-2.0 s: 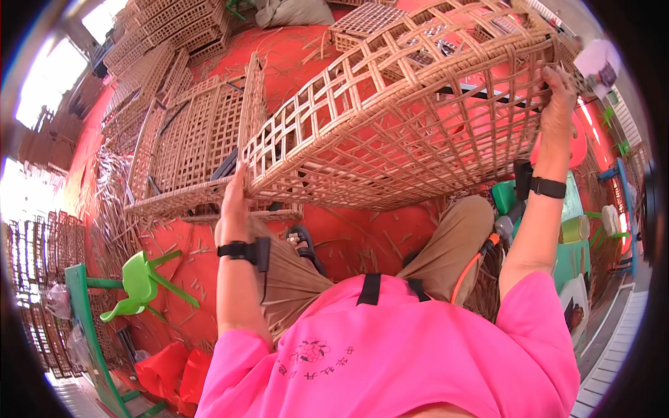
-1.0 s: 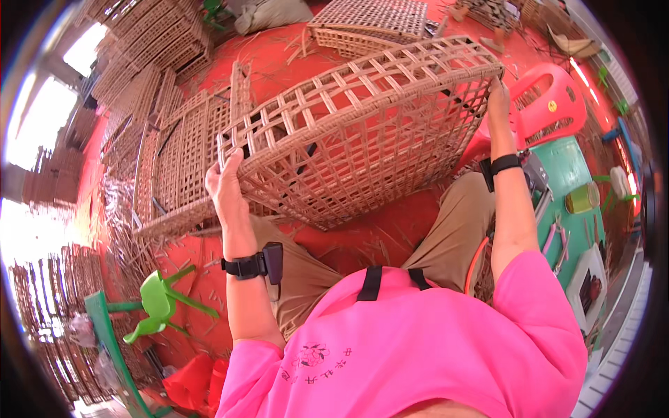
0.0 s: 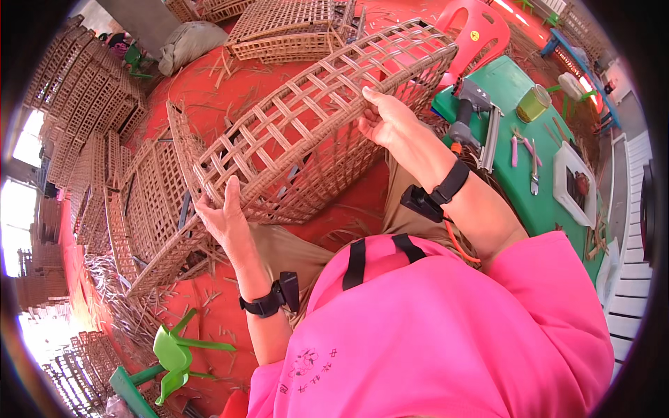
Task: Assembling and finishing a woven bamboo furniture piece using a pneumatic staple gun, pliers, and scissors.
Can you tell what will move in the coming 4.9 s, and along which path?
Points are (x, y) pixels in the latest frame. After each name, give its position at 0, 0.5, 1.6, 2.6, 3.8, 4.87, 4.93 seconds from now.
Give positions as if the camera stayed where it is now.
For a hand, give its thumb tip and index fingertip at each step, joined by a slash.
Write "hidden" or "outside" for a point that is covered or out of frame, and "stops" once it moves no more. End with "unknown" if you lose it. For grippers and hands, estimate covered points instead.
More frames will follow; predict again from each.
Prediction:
woven rattan lattice panel: (319, 131) (325, 123) (327, 114) (337, 108) (337, 94) stops
grey pneumatic staple gun: (473, 113) (473, 113) (473, 113) (473, 113) (473, 113) (476, 104) (480, 99)
left hand: (232, 177)/(215, 185) (310, 151)/(286, 124) (320, 129)/(315, 101) (270, 169)/(263, 149) (350, 96)/(333, 77) (336, 94)/(330, 80) (336, 93)/(330, 80)
right hand: (362, 86)/(361, 94) (364, 82)/(363, 90) (355, 100)/(347, 89) (364, 93)/(355, 79) (387, 69)/(380, 52) (470, 114)/(491, 97) (474, 114)/(494, 96)

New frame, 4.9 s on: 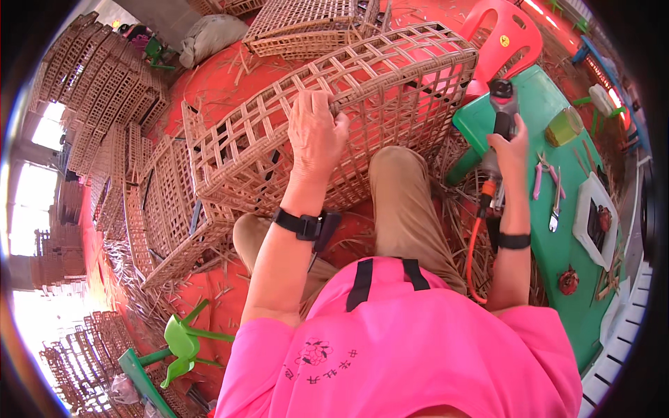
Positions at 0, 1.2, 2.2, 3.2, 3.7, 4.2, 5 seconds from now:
woven rattan lattice panel: (334, 115) (320, 122) (318, 124) (320, 124) stops
grey pneumatic staple gun: (503, 120) (396, 141) (399, 141) (396, 138) (396, 142) (390, 151) (399, 153)
right hand: (495, 136)/(520, 115) (397, 184)/(399, 169) (394, 183)/(400, 175) (386, 179)/(392, 169) (388, 181)/(393, 169) (381, 186)/(382, 169) (385, 191)/(391, 167)

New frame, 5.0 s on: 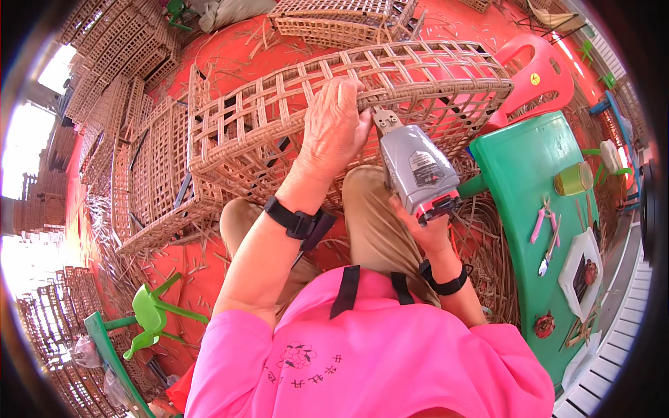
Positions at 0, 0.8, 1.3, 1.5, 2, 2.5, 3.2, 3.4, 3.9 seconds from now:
grey pneumatic staple gun: (417, 170) (414, 167) (411, 167) (411, 168) (408, 164) (436, 158) (520, 160) (524, 167) (518, 172)
right hand: (392, 205)/(404, 181) (389, 203)/(399, 186) (390, 201)/(400, 185) (391, 200)/(400, 185) (393, 203)/(401, 183) (412, 190)/(422, 176) (506, 171)/(531, 156) (493, 140)/(522, 122) (369, 119)/(399, 83)

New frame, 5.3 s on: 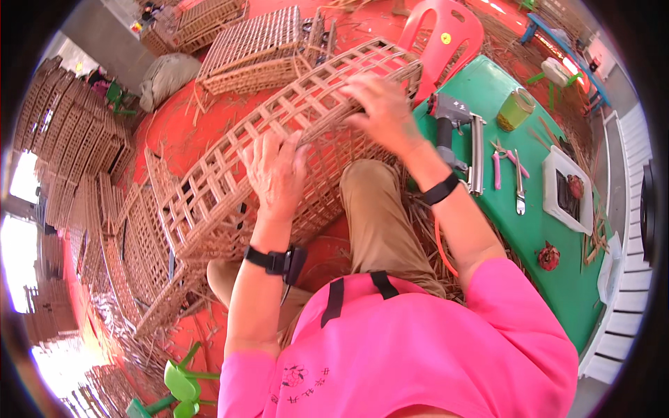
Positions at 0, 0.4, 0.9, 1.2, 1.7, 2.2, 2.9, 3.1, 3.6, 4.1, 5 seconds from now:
woven rattan lattice panel: (298, 152) (299, 160) (277, 181) (276, 185) (288, 160) (238, 108) (275, 149) (269, 153) (261, 172) (251, 181) (272, 186)
left hand: (304, 150)/(298, 135) (290, 167)/(284, 144) (184, 250)/(175, 245) (178, 245)/(186, 230) (164, 232)/(166, 216) (43, 157)/(95, 74) (215, 167)/(200, 143) (179, 185)/(169, 179) (205, 213)/(187, 208) (222, 238)/(199, 224) (264, 205)/(253, 189)
right hand: (347, 120)/(345, 94) (397, 150)/(401, 126) (402, 263)/(396, 247) (308, 206)/(314, 203) (281, 190)/(272, 191) (279, 140)/(255, 152) (325, 159)/(302, 180) (328, 161)/(304, 179) (346, 161)/(322, 179) (333, 167)/(316, 177) (290, 186)/(279, 173)

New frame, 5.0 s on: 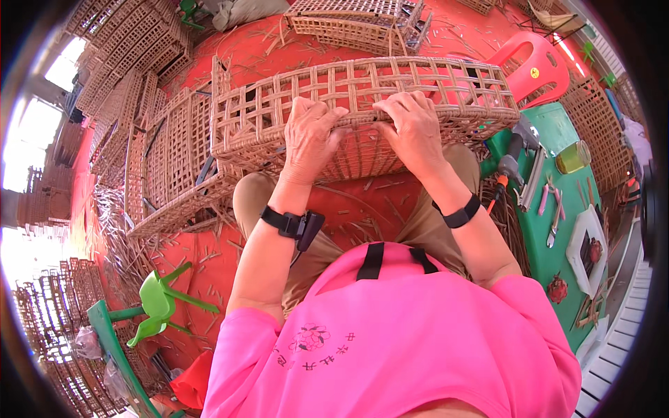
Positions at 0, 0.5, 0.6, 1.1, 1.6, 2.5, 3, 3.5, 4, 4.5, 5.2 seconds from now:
woven rattan lattice panel: (364, 117) (355, 113) (355, 112) (349, 113) (339, 118) (342, 118) (336, 115) (346, 113) (373, 112) (374, 103) (369, 103)
left hand: (345, 133)/(343, 113) (337, 134)/(334, 105) (334, 132)/(328, 102) (325, 130)/(324, 108) (303, 150)/(298, 143) (296, 135)/(301, 132) (267, 145)/(271, 141) (268, 146)/(269, 140) (249, 145)/(253, 141) (363, 114)/(357, 92) (363, 109)/(363, 90)
right hand: (381, 125)/(379, 108) (383, 122)/(376, 102) (383, 120)/(375, 103) (380, 119)/(376, 103) (335, 129)/(324, 105) (333, 127)/(328, 105) (334, 128)/(329, 107) (336, 127)/(335, 108) (385, 114)/(383, 91) (432, 107)/(418, 90) (503, 148)/(523, 151)

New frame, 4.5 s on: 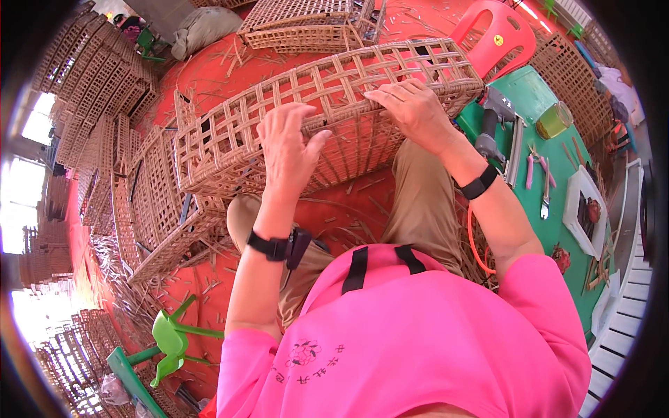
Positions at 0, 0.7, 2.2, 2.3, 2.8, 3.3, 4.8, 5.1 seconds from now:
grey pneumatic staple gun: (498, 123) (496, 119) (435, 134) (427, 139) (403, 147) (395, 138) (382, 141) (437, 132)
left hand: (320, 130)/(309, 111) (321, 124)/(316, 105) (354, 116)/(336, 99) (359, 114)/(334, 93) (352, 107)/(333, 89) (344, 110)/(333, 90) stops
right hand: (391, 107)/(373, 93) (479, 129)/(500, 128) (425, 172)/(434, 162) (417, 175)/(425, 170) (405, 186)/(407, 155) (406, 174)/(402, 136) (394, 157)/(397, 126) (427, 163)/(433, 145)

